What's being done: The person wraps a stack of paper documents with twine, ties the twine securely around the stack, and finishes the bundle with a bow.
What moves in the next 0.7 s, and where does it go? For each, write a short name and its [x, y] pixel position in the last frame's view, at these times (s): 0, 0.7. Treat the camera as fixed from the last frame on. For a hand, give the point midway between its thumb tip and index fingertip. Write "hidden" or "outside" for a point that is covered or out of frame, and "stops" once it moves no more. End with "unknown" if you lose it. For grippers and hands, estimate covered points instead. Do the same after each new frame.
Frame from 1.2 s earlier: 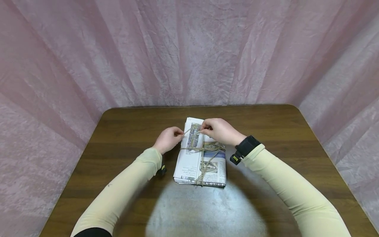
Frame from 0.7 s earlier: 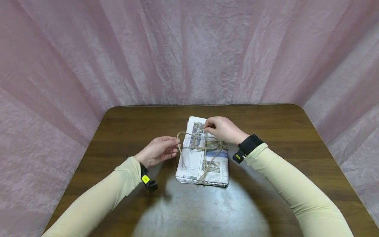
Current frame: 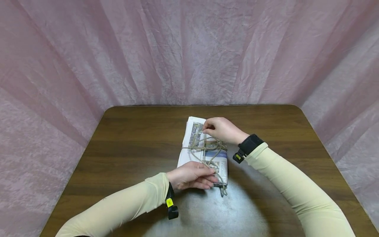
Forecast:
left hand: [212, 173] [196, 135]

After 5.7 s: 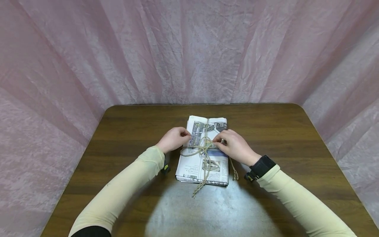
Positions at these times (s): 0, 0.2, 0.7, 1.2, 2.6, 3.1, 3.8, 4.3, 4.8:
left hand: [189, 138] [197, 139] [199, 141] [199, 142] [198, 138] [200, 137] [198, 138] [195, 154] [183, 162]
right hand: [212, 143] [212, 143] [210, 140] [208, 139] [210, 146] [212, 141] [204, 136] stops

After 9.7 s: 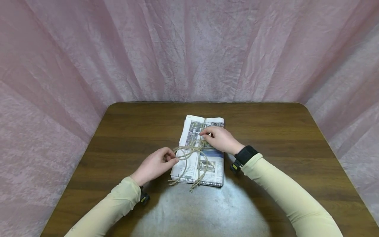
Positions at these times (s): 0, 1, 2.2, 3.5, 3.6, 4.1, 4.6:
left hand: [176, 161] [186, 144] [190, 142] [166, 158] [166, 157] [163, 160] [167, 153]
right hand: [199, 135] [201, 141] [198, 143] [217, 136] [218, 136] [221, 135] [218, 131]

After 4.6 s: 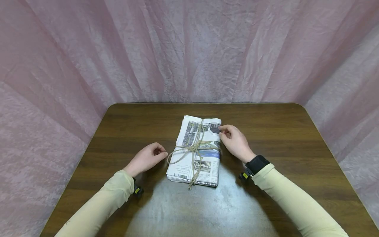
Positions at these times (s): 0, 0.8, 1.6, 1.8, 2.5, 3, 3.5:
left hand: [166, 153] [192, 149] [179, 147] [171, 153] [175, 169] [175, 174] [176, 139]
right hand: [216, 132] [198, 160] [204, 136] [201, 132] [206, 129] stops

